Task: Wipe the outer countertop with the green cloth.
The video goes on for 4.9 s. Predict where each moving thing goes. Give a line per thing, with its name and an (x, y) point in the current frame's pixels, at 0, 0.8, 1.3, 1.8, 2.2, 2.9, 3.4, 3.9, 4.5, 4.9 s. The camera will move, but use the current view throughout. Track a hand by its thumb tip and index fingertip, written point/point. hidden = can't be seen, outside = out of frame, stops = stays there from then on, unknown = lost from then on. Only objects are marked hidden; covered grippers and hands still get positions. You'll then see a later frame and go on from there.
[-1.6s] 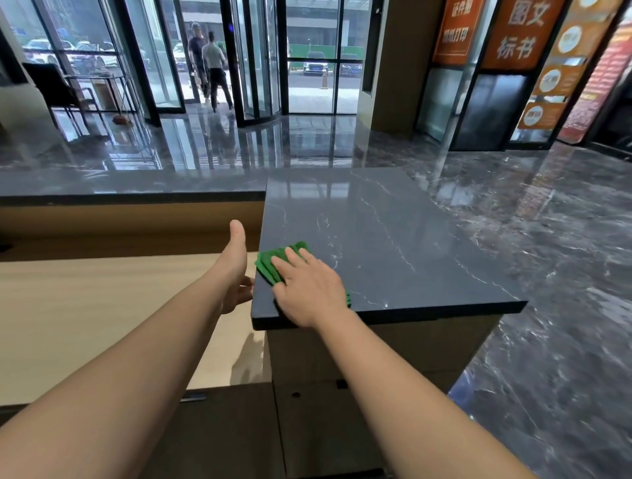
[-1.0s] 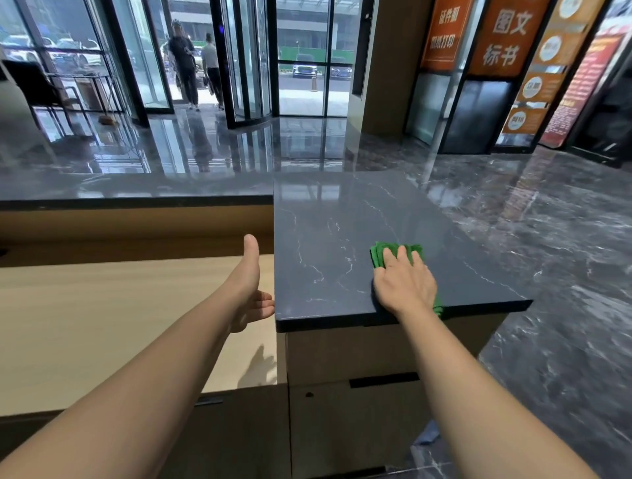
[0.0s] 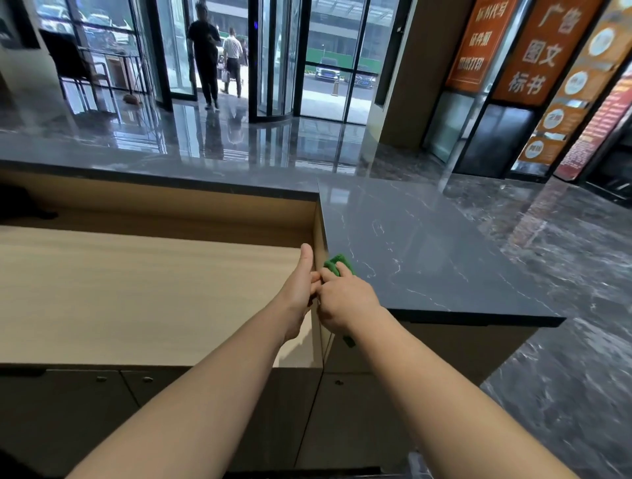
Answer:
green cloth: (339, 269) (326, 212) (324, 198) (338, 245) (338, 292) (364, 311) (485, 317) (528, 318) (440, 306) (386, 310)
left hand: (308, 246)/(338, 276) (303, 193)/(333, 215) (303, 181)/(327, 203) (297, 216)/(328, 247) (323, 275)/(332, 285) (370, 307)/(363, 285) (491, 313)/(479, 294) (534, 317)/(523, 297) (433, 285)/(421, 265) (395, 287)/(386, 292)
right hand: (322, 303)/(313, 283) (310, 237)/(304, 221) (310, 222)/(303, 208) (308, 267)/(306, 258) (323, 303)/(318, 276) (369, 310)/(353, 274) (495, 322)/(471, 285) (540, 326)/(516, 296) (460, 320)/(446, 290) (400, 316)/(391, 282)

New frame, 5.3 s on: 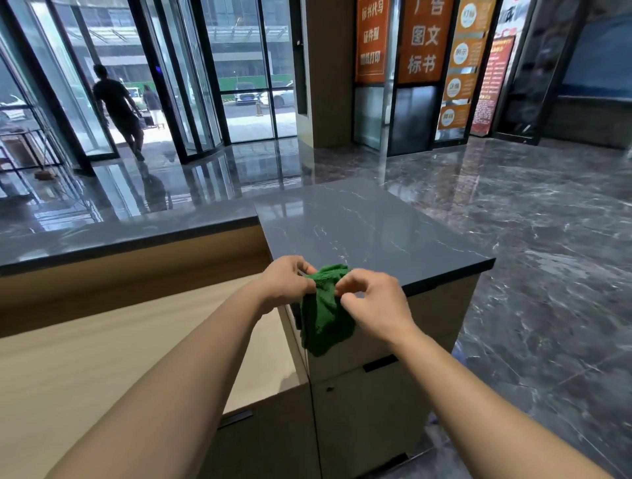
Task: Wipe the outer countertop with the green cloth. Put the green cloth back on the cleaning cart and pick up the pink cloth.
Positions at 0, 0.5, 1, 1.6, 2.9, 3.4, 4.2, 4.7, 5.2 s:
green cloth: (324, 308) (413, 316) outside outside outside outside outside hidden hidden
pink and white zigzag cloth: hidden hidden outside outside outside outside outside outside (525, 270)
left hand: (312, 287)/(314, 281) (398, 282)/(409, 275) (616, 359)/(629, 345) outside outside outside outside outside (523, 273)/(522, 261)
right hand: (345, 295)/(333, 285) (416, 312)/(423, 292) outside outside outside outside outside outside (613, 289)/(598, 288)

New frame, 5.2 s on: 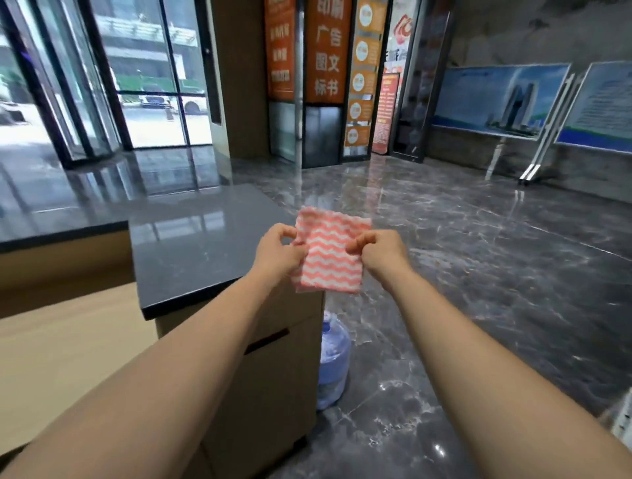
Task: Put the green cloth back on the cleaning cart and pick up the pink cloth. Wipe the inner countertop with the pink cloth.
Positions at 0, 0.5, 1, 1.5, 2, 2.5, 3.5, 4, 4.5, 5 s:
pink and white zigzag cloth: (331, 251) (149, 268) (9, 343) (32, 341) (18, 322) (11, 325) (109, 288) (84, 300) (39, 334) (125, 306)
left hand: (304, 249)/(301, 240) (106, 266)/(85, 250) outside outside outside outside outside outside outside outside
right hand: (363, 255)/(346, 254) (184, 258)/(155, 265) (31, 322)/(32, 323) (56, 325)/(46, 335) (31, 315)/(32, 318) outside/(6, 301) (70, 299)/(87, 303) (48, 302)/(62, 301) outside/(17, 313) (88, 306)/(104, 293)

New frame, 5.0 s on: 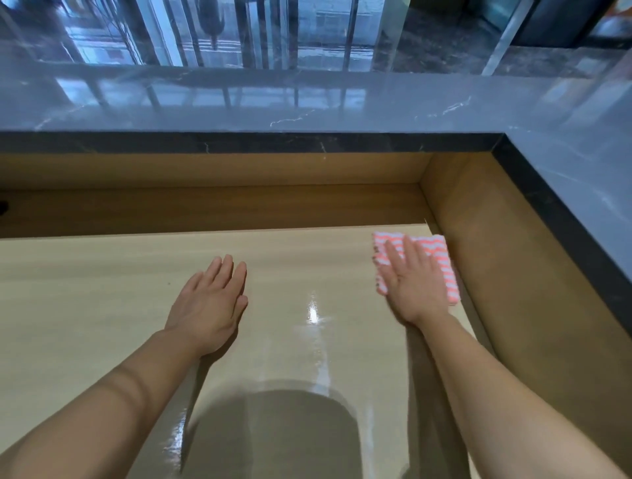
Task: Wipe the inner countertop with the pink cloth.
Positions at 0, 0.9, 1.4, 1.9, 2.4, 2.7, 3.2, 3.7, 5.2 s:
pink and white zigzag cloth: (415, 269) (430, 298) (296, 343) (461, 359) (310, 405) (486, 421) (301, 454) (464, 470) (177, 466)
left hand: (246, 288)/(243, 255) (262, 365)/(241, 298) (261, 366)/(242, 300) (265, 416)/(240, 336) outside/(227, 384) outside/(227, 386) (249, 478)/(225, 394) outside/(225, 404) (29, 449)/(38, 394)
right hand: (385, 262)/(390, 238) (400, 294)/(401, 265) (256, 361)/(265, 312) (427, 348)/(438, 315) (269, 426)/(273, 369) (443, 409)/(454, 362) outside/(264, 406) (417, 444)/(441, 399) outside/(154, 441)

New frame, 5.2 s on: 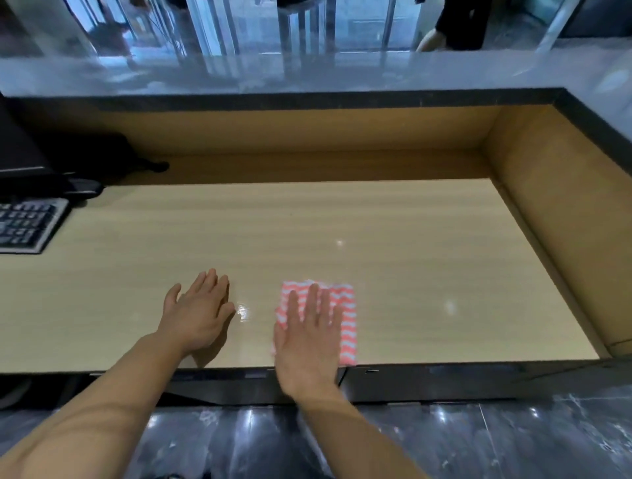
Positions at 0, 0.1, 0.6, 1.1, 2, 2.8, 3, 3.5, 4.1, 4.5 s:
pink and white zigzag cloth: (317, 322) (277, 324) (419, 280) (273, 270) (262, 239) (296, 211) (260, 210) (373, 184) (286, 177) (368, 171)
left hand: (230, 297)/(224, 270) (221, 295)/(217, 270) (224, 272)/(222, 262) (221, 269)/(224, 265) (219, 255)/(219, 264) (237, 227)/(223, 203) (236, 229)/(217, 194) (239, 229)/(218, 195) (238, 231)/(218, 208) (238, 231)/(219, 203)
right hand: (282, 325)/(296, 311) (244, 342)/(257, 322) (389, 271)/(401, 249) (242, 276)/(250, 248) (233, 245)/(239, 222) (268, 205)/(282, 185) (233, 217)/(235, 199) (349, 178)/(358, 185) (263, 183)/(273, 190) (342, 163)/(354, 169)

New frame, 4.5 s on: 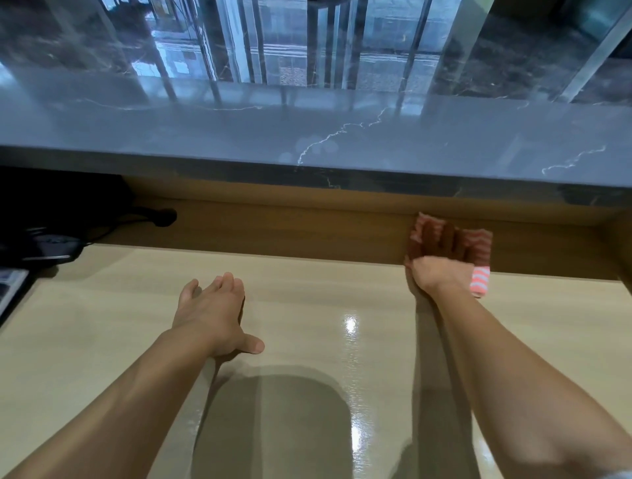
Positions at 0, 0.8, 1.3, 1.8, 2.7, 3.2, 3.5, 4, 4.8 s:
pink and white zigzag cloth: (449, 254) (382, 241) (283, 247) (175, 254) (249, 269) (201, 298) (324, 279) (230, 321) (336, 371)
left hand: (267, 341)/(240, 286) (267, 340)/(240, 281) (226, 337)/(203, 281) (199, 353)/(183, 292) (174, 419)/(151, 343) (167, 441)/(145, 373) (169, 444)/(147, 374) outside/(105, 417) outside
right hand: (415, 239)/(423, 241) (355, 247)/(360, 218) unknown

